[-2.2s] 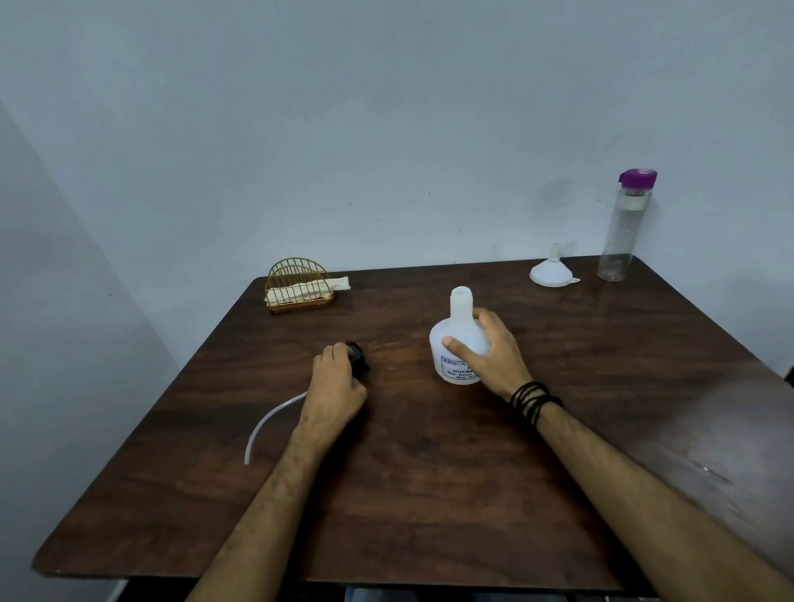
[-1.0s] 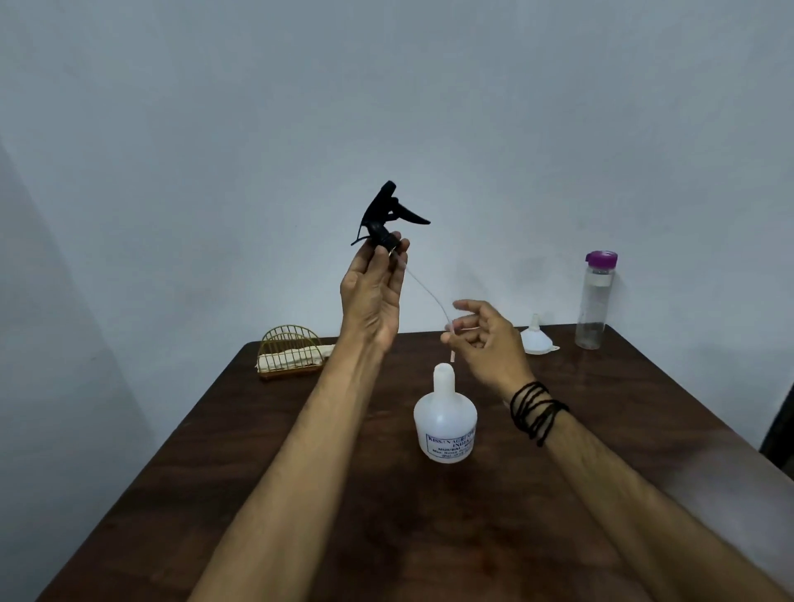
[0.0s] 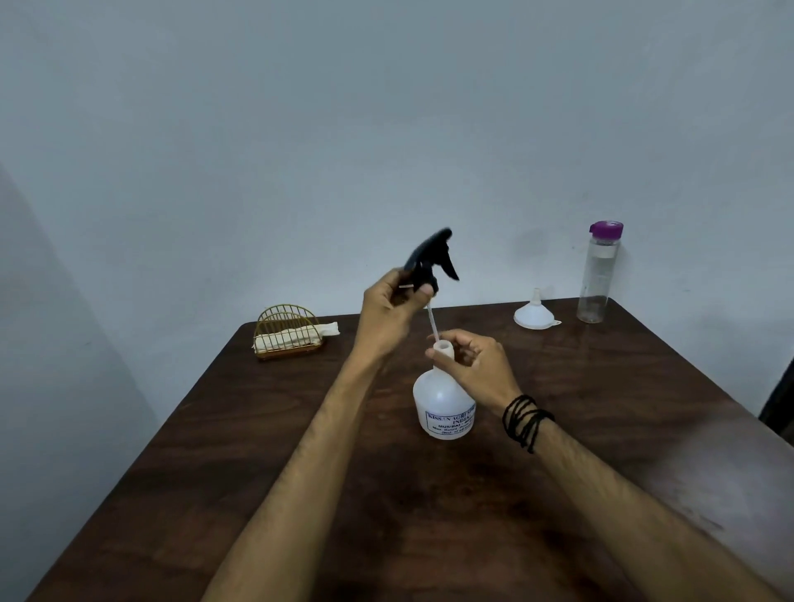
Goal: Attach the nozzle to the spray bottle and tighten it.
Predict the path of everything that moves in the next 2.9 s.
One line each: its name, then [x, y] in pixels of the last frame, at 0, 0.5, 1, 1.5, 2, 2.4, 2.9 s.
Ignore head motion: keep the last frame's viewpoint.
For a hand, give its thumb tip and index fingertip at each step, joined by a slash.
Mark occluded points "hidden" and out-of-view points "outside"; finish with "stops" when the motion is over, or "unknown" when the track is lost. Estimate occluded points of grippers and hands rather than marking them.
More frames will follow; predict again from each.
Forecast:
black trigger spray nozzle with tube: [428, 258] [440, 318] [440, 322] [453, 325] [454, 331] stops
left hand: [427, 288]/[427, 276] [446, 346]/[446, 334] [452, 344]/[444, 332] [453, 350]/[440, 332] [448, 349]/[455, 343] stops
right hand: [429, 350]/[430, 342] [430, 364]/[428, 369] [434, 367]/[431, 364] [434, 368]/[432, 369] [431, 376]/[433, 372] [427, 375]/[434, 352] [426, 387]/[451, 345]

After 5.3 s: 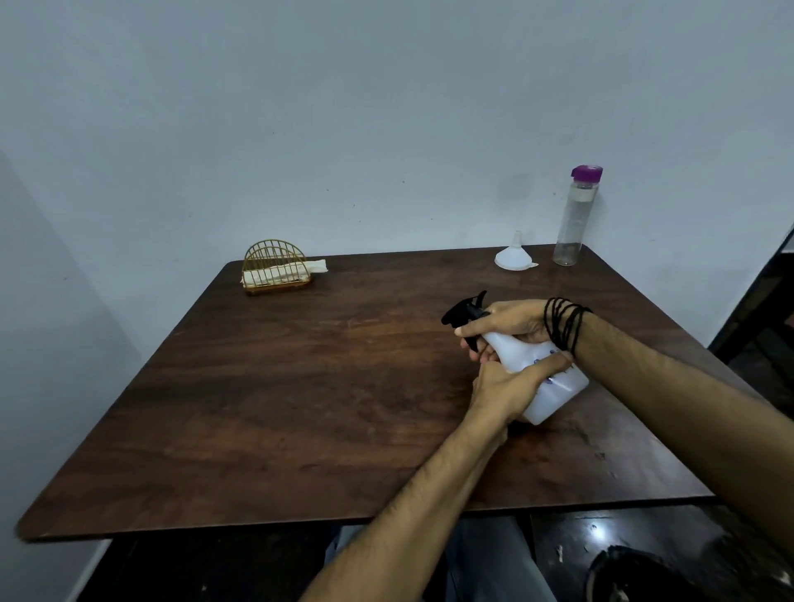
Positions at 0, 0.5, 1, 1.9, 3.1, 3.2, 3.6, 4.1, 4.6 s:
black trigger spray nozzle with tube: [465, 315] [462, 299] [456, 278] [467, 268] [463, 273] [462, 273] [437, 290] [452, 297] [450, 298]
white plastic spray bottle: [538, 374] [534, 368] [505, 353] [512, 353] [516, 356] [515, 356] [506, 355] [521, 363] [519, 363]
right hand: [454, 335]/[465, 350] [456, 325]/[455, 335] [440, 265]/[443, 269] [445, 256]/[449, 260] [436, 253]/[446, 269] [434, 257]/[443, 267] [442, 266]/[445, 267] [445, 328]/[457, 337] [442, 327]/[452, 338]

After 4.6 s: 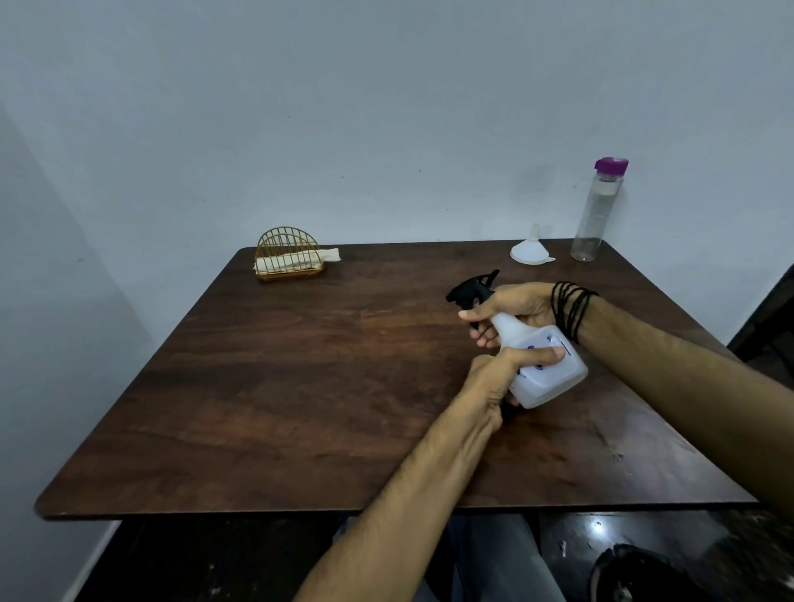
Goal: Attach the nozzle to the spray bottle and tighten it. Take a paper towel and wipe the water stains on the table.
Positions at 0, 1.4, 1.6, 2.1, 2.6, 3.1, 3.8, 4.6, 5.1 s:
black trigger spray nozzle with tube: [470, 292] [478, 208] [477, 200] [470, 188] stops
white plastic spray bottle: [537, 360] [478, 269] [477, 256] [473, 241] stops
white paper towel: [318, 257] [318, 257] [318, 257] [318, 257] [318, 257] [318, 257] [315, 257] [398, 255] [414, 284]
left hand: [559, 358]/[541, 364] [494, 284]/[454, 253] [489, 268]/[457, 239] [490, 259]/[456, 227] [423, 279]/[396, 265] [347, 290]/[323, 280] [348, 289]/[328, 278] [345, 288]/[325, 280] [415, 292]/[413, 299]
right hand: [459, 321]/[469, 332] [483, 254]/[483, 240] [486, 248]/[493, 234] [478, 278]/[489, 263] [476, 289]/[476, 276] [379, 258]/[379, 249] [331, 251]/[333, 250] [386, 223]/[393, 223] [413, 278]/[417, 259]

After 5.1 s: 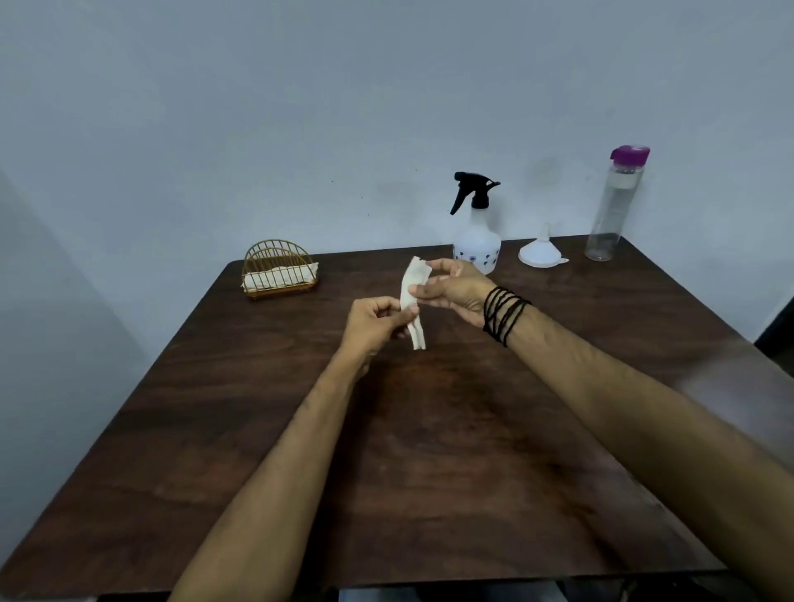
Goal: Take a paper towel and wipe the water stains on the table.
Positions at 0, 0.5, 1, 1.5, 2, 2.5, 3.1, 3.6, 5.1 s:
white paper towel: [413, 300] [417, 314] [415, 327] [426, 326] [450, 345] [441, 352] [412, 375] [411, 330] [469, 362]
left hand: [414, 310]/[413, 317] [400, 314]/[408, 317] [394, 300]/[419, 318] [419, 332]/[417, 323] [388, 333]/[384, 325] [373, 336]/[361, 315] [370, 337]/[360, 316] stops
right hand: [412, 295]/[416, 271] [420, 293]/[421, 284] [422, 305]/[432, 288] [441, 320]/[435, 293] [463, 320]/[451, 296] [431, 370]/[430, 335] [413, 376]/[398, 368] [414, 317]/[409, 319] [463, 349]/[453, 348]

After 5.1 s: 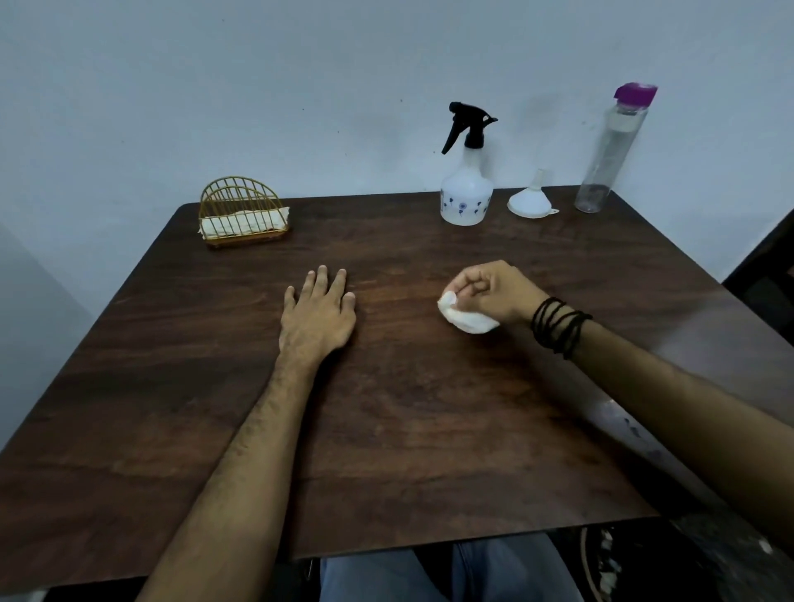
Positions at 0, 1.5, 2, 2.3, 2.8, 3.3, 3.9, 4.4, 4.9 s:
white paper towel: [464, 317] [473, 319] [419, 378] [400, 291] [370, 260] [421, 270] [360, 291] [402, 329] [531, 389]
left hand: [348, 291]/[338, 268] [351, 292]/[339, 268] [353, 297]/[341, 272] [353, 295]/[342, 269] [351, 291]/[342, 266] [352, 294]/[337, 269] [352, 295]/[339, 269] [374, 343]/[354, 307] [389, 367]/[365, 328]
right hand: [459, 303]/[449, 301] [473, 318]/[460, 320] [414, 379]/[405, 381] [395, 293]/[396, 289] [370, 259]/[367, 260] [412, 269]/[415, 273] [359, 288]/[358, 293] [404, 331]/[401, 335] [527, 389]/[526, 398]

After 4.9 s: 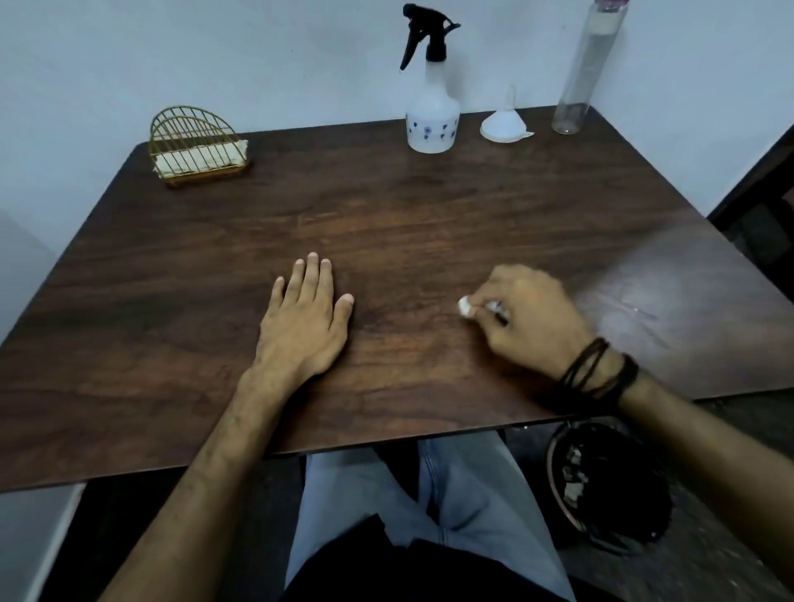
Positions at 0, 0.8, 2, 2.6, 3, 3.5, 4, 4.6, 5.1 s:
white paper towel: [476, 308] [420, 235] [310, 199] [400, 204] [390, 233] [436, 217] [576, 244] [779, 539] [627, 492]
left hand: [344, 294]/[321, 259] [355, 282]/[339, 243] [343, 268]/[315, 232] [341, 271]/[312, 236] [345, 269]/[315, 235] [360, 281]/[322, 244] [505, 344]/[484, 278] [674, 520]/[667, 503] [637, 515]/[620, 493]
right hand: [472, 308]/[472, 316] [422, 234]/[414, 225] [294, 209]/[297, 211] [384, 212]/[385, 214] [375, 241]/[377, 241] [444, 206]/[433, 199] [592, 241]/[585, 219] [774, 523]/[752, 503] [635, 488]/[640, 486]

